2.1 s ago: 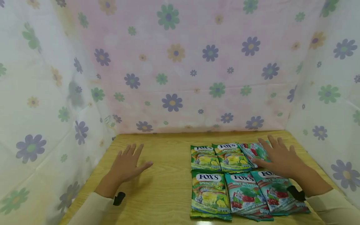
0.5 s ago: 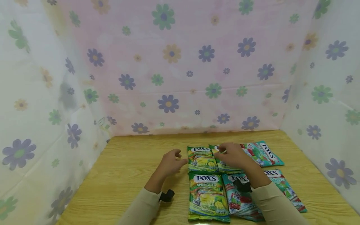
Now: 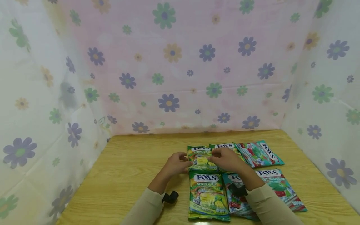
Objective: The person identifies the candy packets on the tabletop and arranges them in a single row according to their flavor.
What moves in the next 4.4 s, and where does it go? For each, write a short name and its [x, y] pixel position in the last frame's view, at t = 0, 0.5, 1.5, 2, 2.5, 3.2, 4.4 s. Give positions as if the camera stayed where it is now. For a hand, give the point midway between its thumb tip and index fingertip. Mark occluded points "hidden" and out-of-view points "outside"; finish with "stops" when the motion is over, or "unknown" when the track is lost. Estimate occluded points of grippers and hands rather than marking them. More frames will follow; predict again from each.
green and yellow Fox's candy packet: [201, 159] [201, 159] [196, 159] [196, 159] [191, 157] [180, 154] [155, 149]
left hand: [187, 158] [187, 158] [182, 159] [183, 159] [180, 156] [168, 151] [142, 145]
right hand: [206, 155] [204, 159] [200, 157] [199, 158] [195, 155] [183, 152] [158, 149]

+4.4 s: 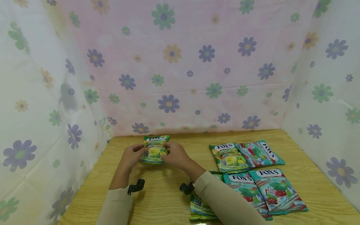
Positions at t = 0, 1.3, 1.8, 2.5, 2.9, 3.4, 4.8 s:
green and yellow Fox's candy packet: [155, 150] [139, 157] stops
left hand: [143, 146] [125, 151] [124, 153] [122, 153] [121, 150] [129, 144] [168, 143]
right hand: [158, 150] [138, 161] unknown

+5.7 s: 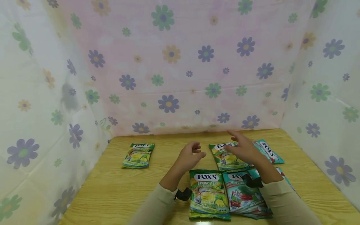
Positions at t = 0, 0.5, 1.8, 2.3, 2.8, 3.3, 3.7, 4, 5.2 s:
green and yellow Fox's candy packet: [227, 157] [228, 157] [219, 156] [219, 155] [218, 156] [217, 157] [216, 155] [212, 153] [191, 152]
left hand: [200, 147] [209, 154] [205, 154] [204, 154] [203, 153] [204, 154] [204, 152] [201, 150] [178, 148]
right hand: [221, 137] [229, 144] [221, 149] [222, 150] [220, 149] [218, 149] [217, 148] [214, 145] [194, 145]

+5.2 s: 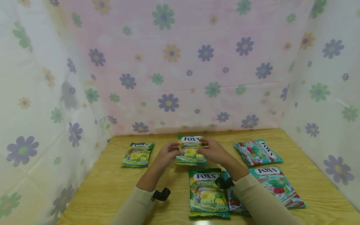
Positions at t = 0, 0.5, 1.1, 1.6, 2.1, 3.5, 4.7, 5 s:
green and yellow Fox's candy packet: [191, 151] [180, 151] [169, 152] [164, 153] [161, 154] [153, 154] stops
left hand: [178, 147] [168, 145] [157, 143] [152, 144] [150, 146] [141, 146] stops
right hand: [194, 144] [184, 145] [172, 146] [167, 148] [163, 150] [154, 152] stops

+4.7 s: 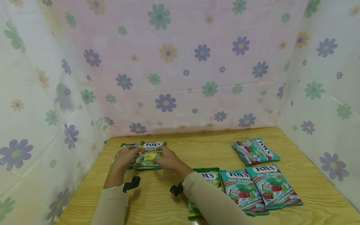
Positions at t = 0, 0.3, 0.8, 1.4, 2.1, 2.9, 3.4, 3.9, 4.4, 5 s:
green and yellow Fox's candy packet: [209, 179] [209, 179] [209, 179] [209, 179] [209, 179] [209, 179] [209, 179] [207, 192] [205, 190] [200, 184]
left hand: [136, 147] [138, 145] [146, 145] [159, 149] [172, 157] [179, 168] [183, 171] [185, 175] [185, 176] [181, 171]
right hand: [151, 154] [152, 154] [158, 153] [172, 155] [191, 159] [207, 164] [207, 170] [205, 177] [203, 175] [204, 169]

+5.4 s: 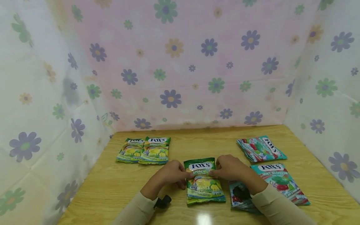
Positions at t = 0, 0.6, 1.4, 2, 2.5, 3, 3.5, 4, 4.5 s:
green and yellow Fox's candy packet: [204, 181] [203, 178] [201, 176] [199, 168] [197, 160] [194, 150] [189, 144] [185, 144] [183, 147]
left hand: [186, 179] [188, 176] [185, 172] [184, 164] [182, 155] [178, 149] [172, 144] [169, 145] [167, 147]
right hand: [210, 174] [207, 172] [204, 166] [203, 159] [205, 153] [203, 144] [197, 140] [192, 141] [190, 144]

